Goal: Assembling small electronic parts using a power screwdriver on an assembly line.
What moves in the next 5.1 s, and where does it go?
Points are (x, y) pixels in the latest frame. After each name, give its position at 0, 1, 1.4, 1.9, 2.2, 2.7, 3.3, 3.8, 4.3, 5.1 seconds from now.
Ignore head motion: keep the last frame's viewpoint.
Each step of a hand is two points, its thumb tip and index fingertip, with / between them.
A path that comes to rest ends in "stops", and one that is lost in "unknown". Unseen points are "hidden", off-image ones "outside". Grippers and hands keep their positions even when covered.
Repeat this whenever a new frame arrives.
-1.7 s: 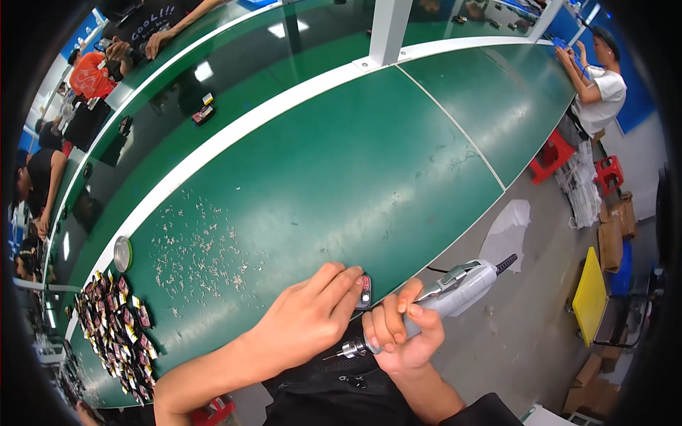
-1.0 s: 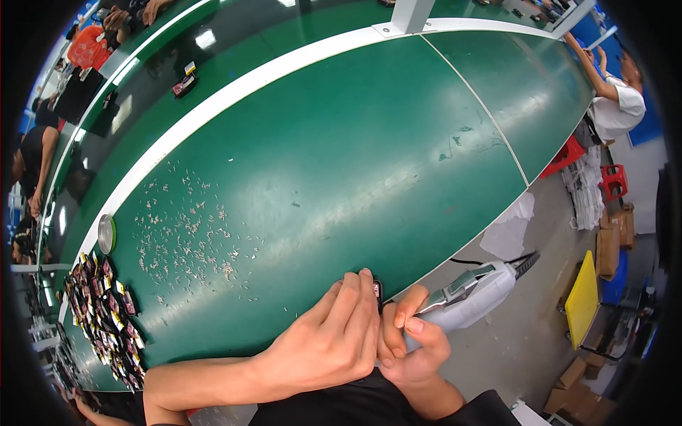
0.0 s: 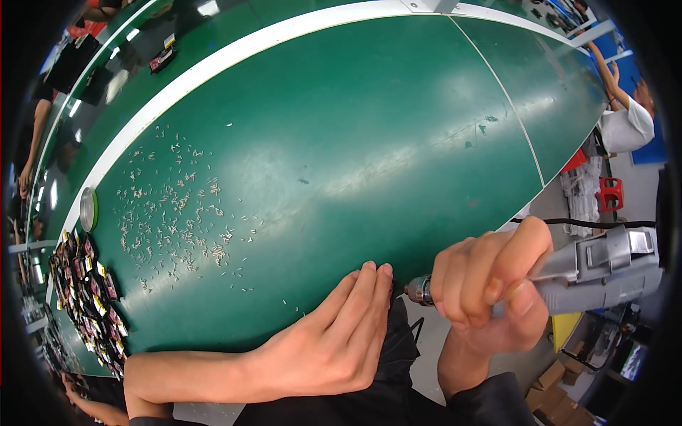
silver power screwdriver: (554, 279) (454, 250) (455, 242) (453, 249) (457, 251) (457, 250) (443, 258) (432, 381) (421, 381) (450, 291)
tiny silver screw: hidden hidden hidden hidden hidden hidden (220, 328) (285, 378) (270, 391) (298, 335)
left hand: (355, 322)/(370, 289) (91, 293)/(78, 274) (114, 242)/(102, 223) (119, 221)/(119, 209) (111, 214)/(107, 210) (114, 220)/(114, 208) (210, 326)/(204, 320) (266, 373)/(282, 373) (277, 376)/(284, 374) (228, 319)/(214, 283)
right hand: (524, 280)/(506, 276) (454, 242)/(443, 241) (451, 230)/(441, 231) (448, 240)/(441, 243) (449, 242)/(439, 243) (453, 240)/(441, 240) (450, 240)/(436, 245) (482, 372)/(464, 370) (470, 376)/(451, 373) (472, 270)/(459, 276)

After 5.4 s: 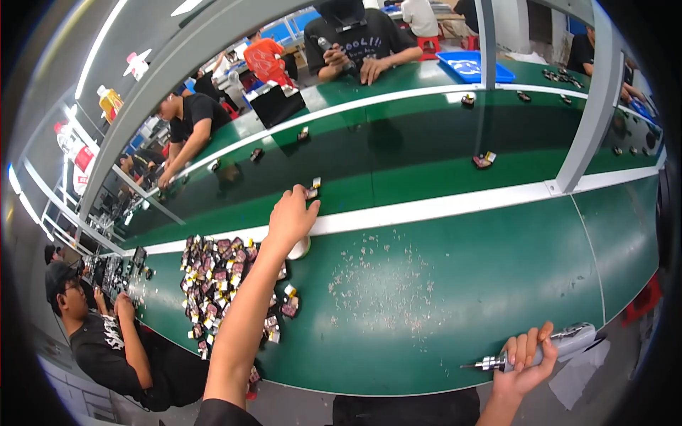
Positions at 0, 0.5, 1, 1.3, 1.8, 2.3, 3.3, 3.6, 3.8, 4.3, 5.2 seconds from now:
silver power screwdriver: (541, 349) (545, 348) (550, 382) (534, 386) (529, 385) (585, 358) (578, 343) (578, 349) (576, 349) (549, 341) (552, 348)
small black and pink electronic part with yellow tag: (310, 192) (344, 189) (532, 342) (532, 343) (532, 344) (526, 345) (521, 343) (502, 360) (451, 367) (241, 253) hidden
tiny silver screw: (462, 366) (460, 370) (469, 401) (454, 406) (487, 384) (518, 358) hidden hidden hidden hidden hidden
left hand: (316, 203)/(303, 194) (337, 197)/(336, 183) (484, 367)/(505, 346) (483, 363)/(500, 348) (478, 375)/(499, 357) (475, 378)/(489, 362) (479, 381)/(497, 361) (480, 385)/(490, 363) (443, 379)/(460, 356) (252, 275)/(250, 257) (329, 278)/(325, 276)
right hand: (550, 336)/(545, 337) (545, 338)/(540, 339) (550, 380)/(543, 381) (522, 392)/(516, 391) (511, 387)/(505, 384) (592, 351)/(584, 353) (563, 344)/(560, 349) (557, 362)/(560, 357) (578, 353)/(575, 351) (546, 335)/(542, 337) (551, 342)/(545, 343)

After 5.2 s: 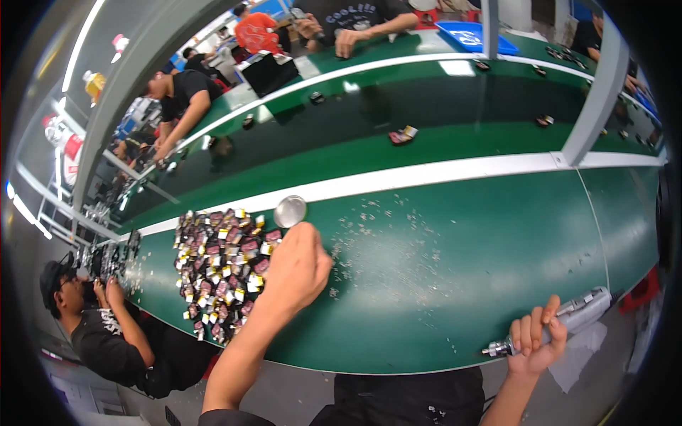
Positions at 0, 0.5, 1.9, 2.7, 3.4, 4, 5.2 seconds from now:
silver power screwdriver: (556, 324) (541, 346) (543, 349) (549, 332) (530, 359) (468, 377) (478, 332)
small black and pink electronic part with yellow tag: (403, 135) (403, 135) (403, 135) (358, 142) (405, 340) (419, 350) (425, 360)
tiny silver screw: hidden (421, 363) (450, 364) (454, 342) (429, 379) hidden hidden
left hand: (318, 247)/(313, 244) (419, 364)/(421, 360) (441, 368)/(447, 363) (358, 151)/(348, 138) (378, 354)/(400, 328) (399, 361)/(411, 345) (398, 367)/(410, 350)
right hand: (556, 317)/(548, 318) (560, 336)/(551, 336) (560, 339)/(551, 342) (540, 319)/(532, 323) (531, 361)/(525, 358) (437, 374)/(435, 368) (453, 341)/(467, 344)

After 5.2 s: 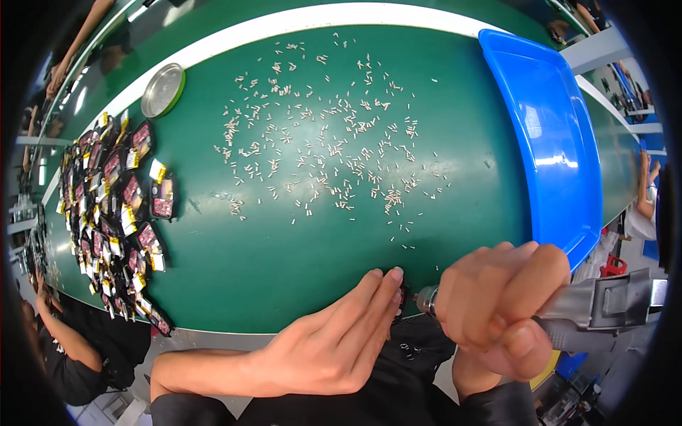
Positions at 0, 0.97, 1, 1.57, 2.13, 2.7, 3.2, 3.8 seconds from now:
silver power screwdriver: (554, 309) (559, 289) (559, 293) (533, 298) (517, 298) (512, 314) (509, 315) (497, 315)
pile of black and pink electronic parts: (112, 213) (112, 213) (112, 213) (112, 200) (105, 207) (100, 216) (107, 207) (129, 185)
left hand: (366, 317)/(380, 292) (93, 235)/(71, 207) (95, 241)/(71, 213) (139, 271)/(91, 261) (105, 278)/(76, 255) (111, 314)/(87, 307) (111, 266)/(88, 257) (78, 238)/(73, 228)
right hand: (520, 334)/(516, 316) (562, 280)/(551, 278) (558, 280)/(548, 280) (524, 288)/(518, 286) (510, 288)/(504, 286) (506, 314)/(494, 302) (505, 311)/(493, 302) (495, 314)/(483, 305)

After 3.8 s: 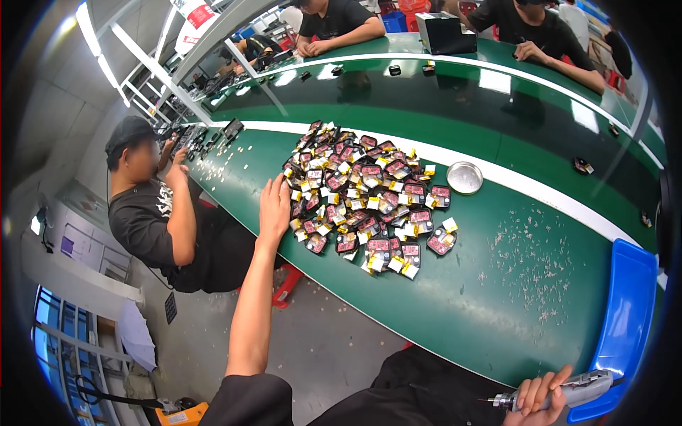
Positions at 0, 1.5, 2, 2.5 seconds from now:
pile of black and pink electronic parts: (360, 197) (396, 203) stops
left hand: (285, 185)/(281, 175) (463, 283)/(477, 273) (465, 270)/(479, 265) (467, 263)/(478, 260)

